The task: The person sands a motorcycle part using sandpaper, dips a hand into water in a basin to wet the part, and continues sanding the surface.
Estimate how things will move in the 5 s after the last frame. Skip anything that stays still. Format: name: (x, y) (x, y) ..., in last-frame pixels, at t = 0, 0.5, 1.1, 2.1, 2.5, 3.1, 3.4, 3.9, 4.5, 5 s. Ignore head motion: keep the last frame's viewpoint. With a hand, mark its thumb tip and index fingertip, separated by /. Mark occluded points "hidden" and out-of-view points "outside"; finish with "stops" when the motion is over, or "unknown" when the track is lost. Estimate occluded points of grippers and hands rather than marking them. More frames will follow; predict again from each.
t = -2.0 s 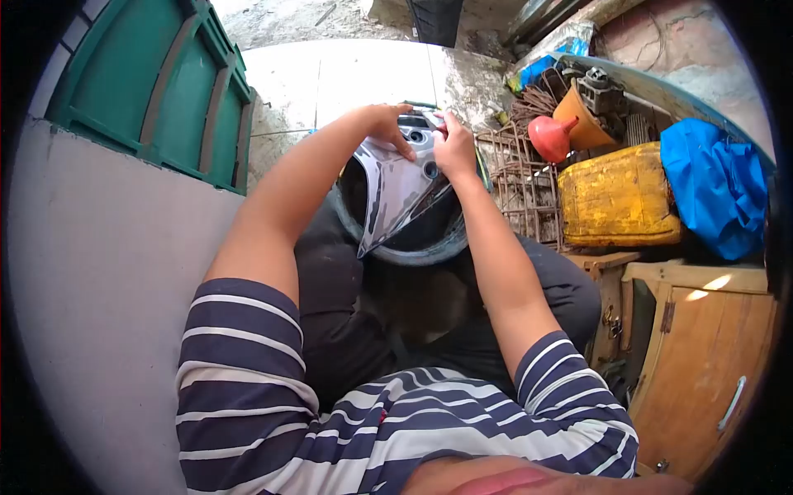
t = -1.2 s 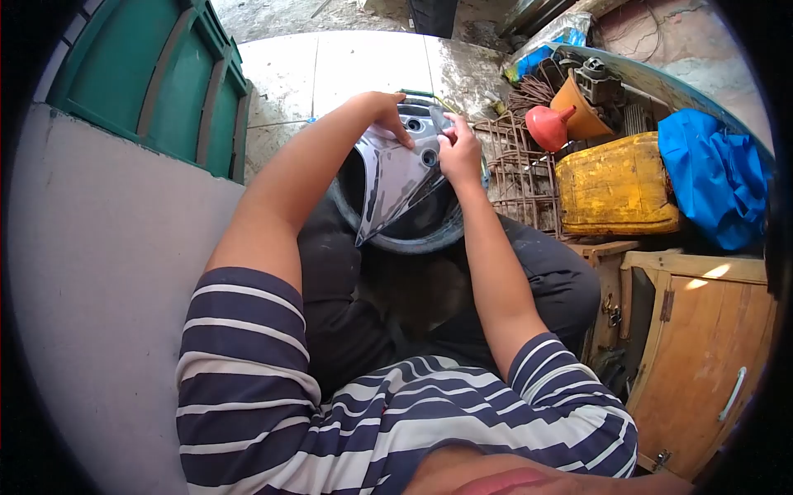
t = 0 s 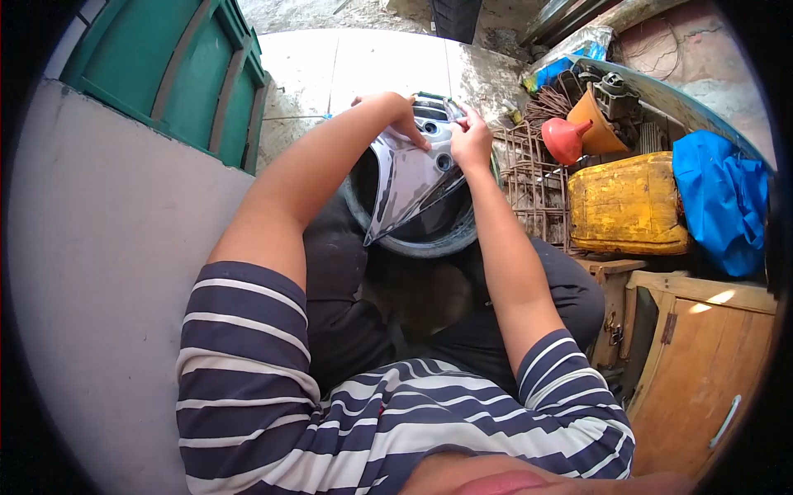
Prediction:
right hand: (456, 125)/(460, 106) (451, 124)/(459, 103) (452, 124)/(451, 111) (457, 140)/(457, 132) (458, 136)/(455, 127) (463, 142)/(460, 130) (462, 126)/(457, 117) (457, 126)/(457, 119) (458, 135)/(459, 131) (455, 129)/(456, 125)

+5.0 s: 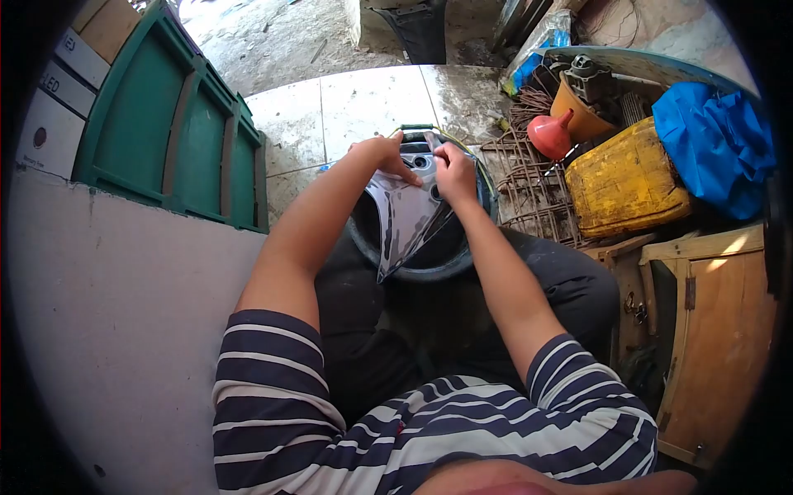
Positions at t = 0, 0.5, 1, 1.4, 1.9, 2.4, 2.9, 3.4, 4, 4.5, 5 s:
right hand: (439, 156)/(439, 152) (435, 153)/(434, 149) (434, 150)/(432, 146) (438, 159)/(437, 156) (440, 166)/(438, 162) (440, 172)/(440, 169) (443, 171)/(441, 167) (442, 165)/(440, 162) (438, 167)/(434, 164) stops

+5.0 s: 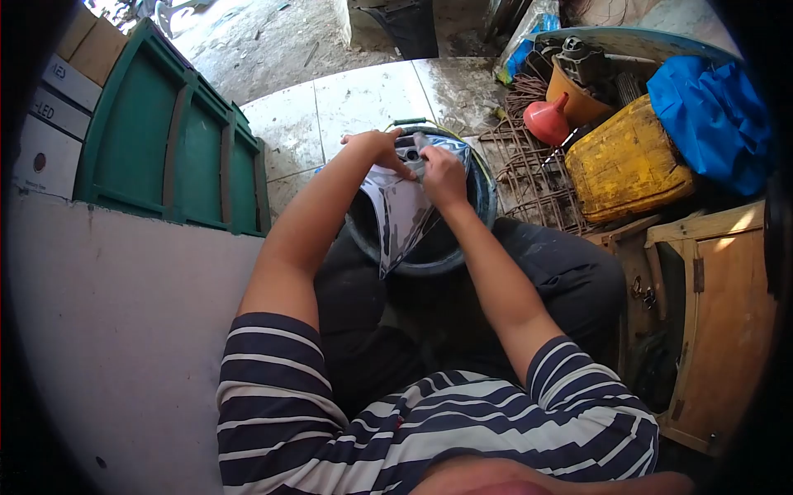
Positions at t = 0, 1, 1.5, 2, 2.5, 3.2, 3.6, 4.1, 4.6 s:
small folded piece of sandpaper: (421, 142) (425, 140) (424, 139) (425, 137) (424, 140) (422, 144) (463, 127) (439, 146) (431, 146)
right hand: (429, 161)/(424, 155) (430, 155)/(429, 150) (431, 152)/(426, 148) (431, 151)/(427, 148) (433, 153)/(430, 150) (440, 150)/(432, 148) (474, 141)/(468, 136) (448, 159)/(438, 142) (431, 155)/(428, 145)

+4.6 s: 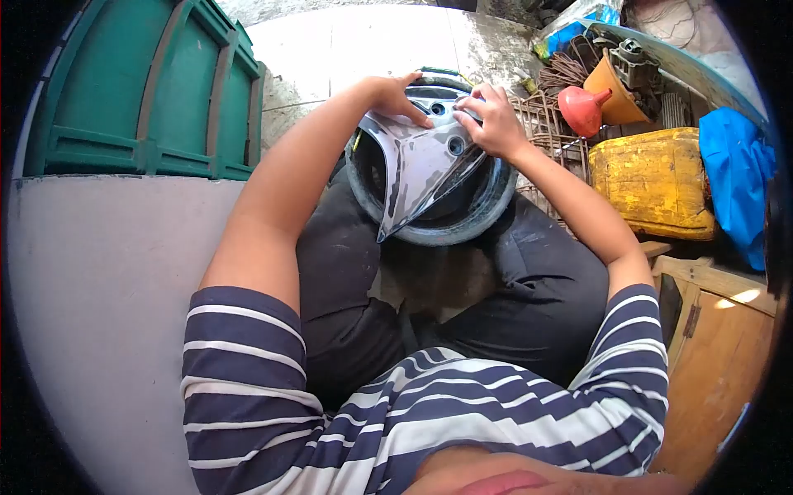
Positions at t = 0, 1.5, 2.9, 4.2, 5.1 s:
small folded piece of sandpaper: (463, 105) (455, 105) (450, 104) (457, 96) (450, 87)

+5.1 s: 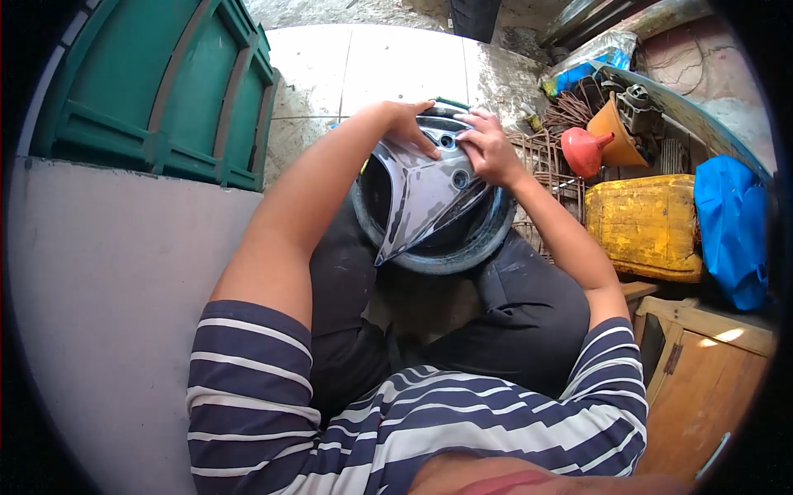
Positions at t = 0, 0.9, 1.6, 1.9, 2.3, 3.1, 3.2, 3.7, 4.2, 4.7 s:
small folded piece of sandpaper: (463, 121) (472, 123) (468, 124) (459, 124) (470, 124) (470, 129) (469, 128) (468, 130) (468, 138) (471, 124)

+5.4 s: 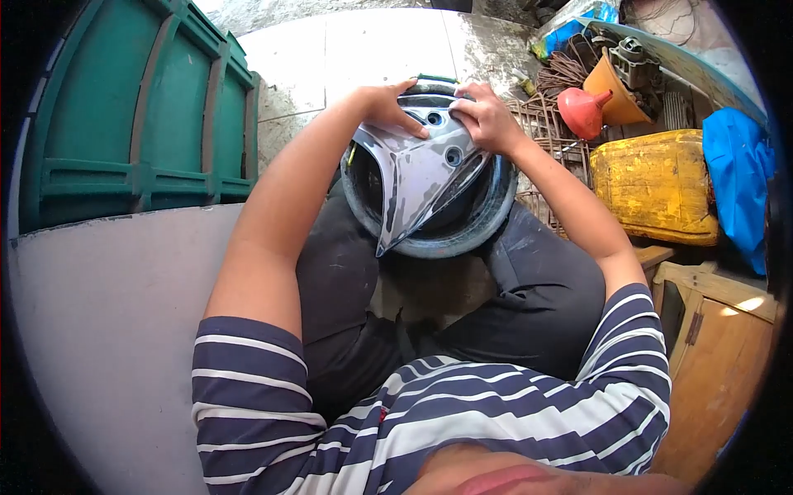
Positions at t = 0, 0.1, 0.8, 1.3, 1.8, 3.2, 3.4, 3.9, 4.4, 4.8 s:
gray triangular motorcycle fairing: (416, 168) (417, 167) (421, 171) (427, 183) (425, 165) (427, 172) stops
small folded piece of sandpaper: (458, 94) (459, 98) (502, 81) (566, 132) (489, 108) (453, 144) (464, 130) (449, 141) (442, 144) (433, 147)
left hand: (425, 140)/(412, 82) (424, 139)/(411, 80) (424, 129)/(422, 56) (398, 163)/(387, 84) (402, 130)/(395, 73) (412, 164)/(425, 112) (413, 165)/(426, 113) (405, 132)/(410, 81) (398, 136)/(394, 85) (403, 134)/(401, 85)
right hand: (459, 118)/(454, 111) (458, 120)/(455, 113) (509, 91)/(501, 80) (575, 141)/(564, 119) (498, 110)/(487, 103) (457, 153)/(453, 148) (466, 142)/(461, 138) (454, 155)/(450, 148) (444, 157)/(440, 153) (444, 159)/(437, 155)

